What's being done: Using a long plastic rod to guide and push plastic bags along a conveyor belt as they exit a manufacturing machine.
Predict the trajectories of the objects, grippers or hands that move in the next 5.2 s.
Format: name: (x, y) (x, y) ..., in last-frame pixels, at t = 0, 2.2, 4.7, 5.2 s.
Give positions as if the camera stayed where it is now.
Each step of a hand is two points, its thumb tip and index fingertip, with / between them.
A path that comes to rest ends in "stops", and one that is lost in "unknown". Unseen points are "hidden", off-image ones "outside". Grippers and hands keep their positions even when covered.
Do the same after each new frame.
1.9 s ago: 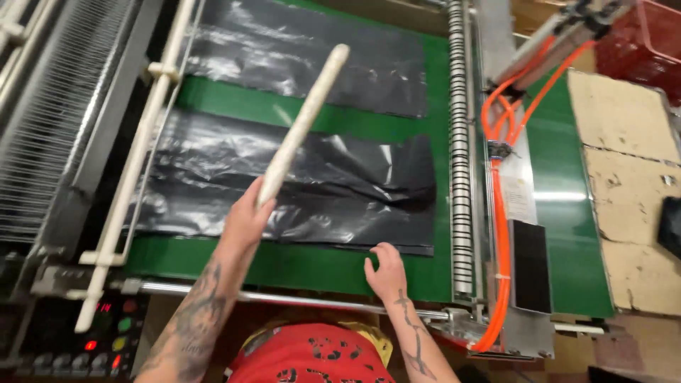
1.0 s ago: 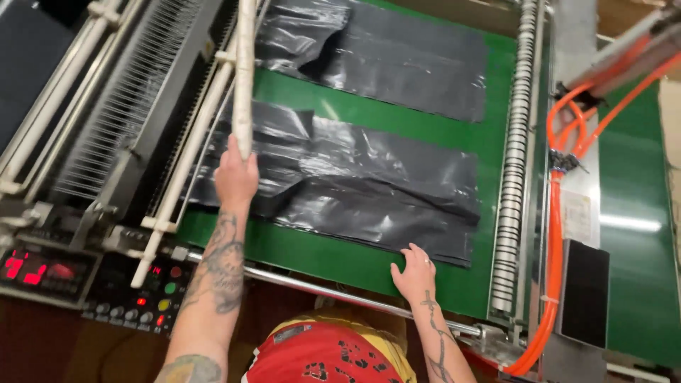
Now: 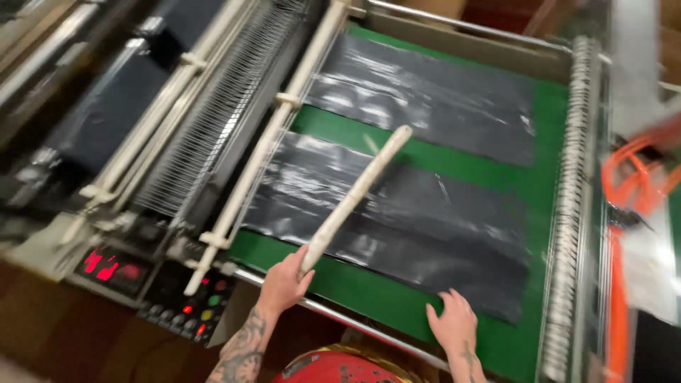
long white plastic rod: (348, 205) (289, 146) (305, 183) (304, 183)
left hand: (310, 273)/(307, 246) (286, 229)/(274, 211) (288, 282)/(274, 260) (285, 282)/(272, 261)

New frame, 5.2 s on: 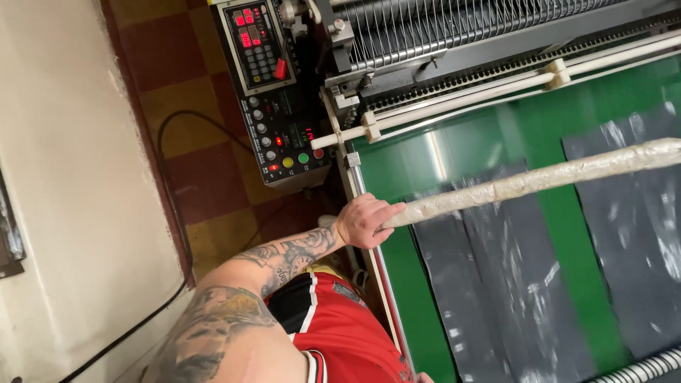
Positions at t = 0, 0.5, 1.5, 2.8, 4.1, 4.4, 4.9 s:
long white plastic rod: (516, 185) (509, 190) (553, 320) (485, 281) (581, 294) (499, 164) (541, 129)
left hand: (391, 230)/(405, 207) (392, 228)/(404, 207) (587, 340)/(585, 326) (410, 293)/(427, 271) (554, 301)/(568, 275) (452, 217)/(445, 190) (456, 174)/(475, 140)

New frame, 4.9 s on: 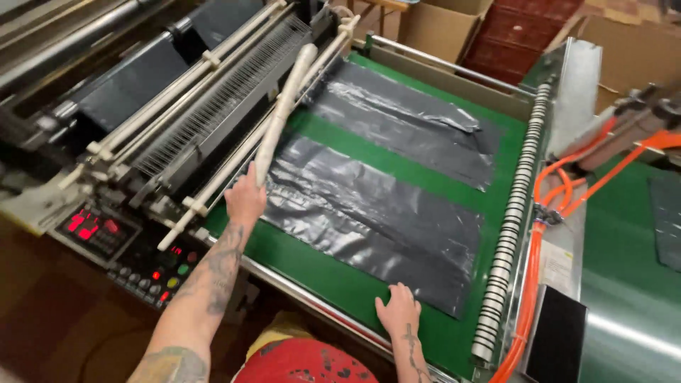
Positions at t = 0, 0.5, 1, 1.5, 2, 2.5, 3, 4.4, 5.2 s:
long white plastic rod: (275, 130) (418, 171) (353, 184) (264, 139) (358, 159) (370, 179) (271, 168) (327, 190) (311, 144)
left hand: (264, 187)/(252, 162) (413, 187)/(411, 173) (310, 230)/(311, 205) (256, 201)/(242, 184) (357, 176)/(349, 164) (340, 215)/(341, 193) (259, 235)/(246, 217) (296, 241)/(292, 218) (309, 176)/(300, 161)

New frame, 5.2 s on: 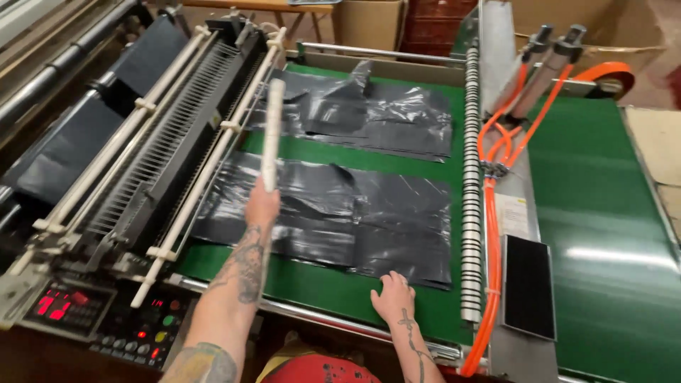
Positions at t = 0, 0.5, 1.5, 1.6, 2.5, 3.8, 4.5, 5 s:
long white plastic rod: (269, 160) (345, 200) (236, 154) (251, 150) (332, 200) (386, 203) (272, 142) (269, 161)
left hand: (275, 191)/(263, 179) (347, 206)/(349, 194) (240, 191)/(224, 171) (258, 180)/(242, 162) (303, 255)/(297, 232) (394, 193)/(389, 182) (106, 240)/(139, 207) outside/(29, 216)
right hand: (374, 291)/(383, 279) (376, 286)/(382, 283) (371, 292)/(378, 283) (373, 288)/(379, 278) (370, 290)/(385, 276) (369, 310)/(374, 305) (287, 257)/(295, 241) (281, 231)/(291, 221)

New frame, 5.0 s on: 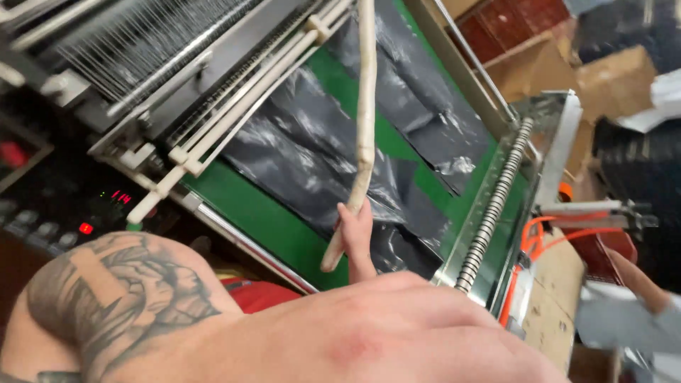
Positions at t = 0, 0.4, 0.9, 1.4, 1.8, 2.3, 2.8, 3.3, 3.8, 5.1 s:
long white plastic rod: (365, 122) (436, 216) (456, 161) (397, 120) (428, 158) (435, 211) (404, 130) (379, 131) (427, 188) hidden
left hand: (429, 362)/(459, 312) (423, 229)/(460, 208) (450, 204)/(475, 184) (298, 219)/(284, 213) (294, 224)/(277, 221) (290, 231)/(271, 233) (293, 207)/(282, 190) (288, 201)/(288, 187) (266, 218)/(270, 223) unknown
right hand: (339, 204)/(349, 197) (398, 266)/(406, 274) (377, 249)/(383, 235) (362, 209)/(370, 206) (375, 230)/(385, 231) (392, 279)/(386, 263) (360, 244)/(378, 214) (344, 228)/(367, 201) (360, 303)/(386, 286) (368, 277)/(384, 245)

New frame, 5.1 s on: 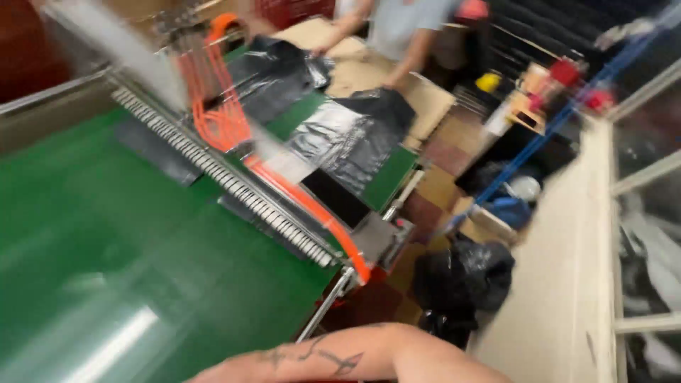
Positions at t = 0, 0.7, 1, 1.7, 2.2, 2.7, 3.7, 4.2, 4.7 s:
long white plastic rod: hidden (74, 225) (247, 205) outside (65, 346) (17, 378) (76, 364) outside (209, 253)
right hand: outside/(176, 355) (198, 320)/(206, 317) (275, 267)/(283, 243) outside (263, 315)/(258, 289) (272, 312)/(268, 298) (271, 315)/(263, 297) (270, 315)/(264, 299) (266, 311)/(271, 312)

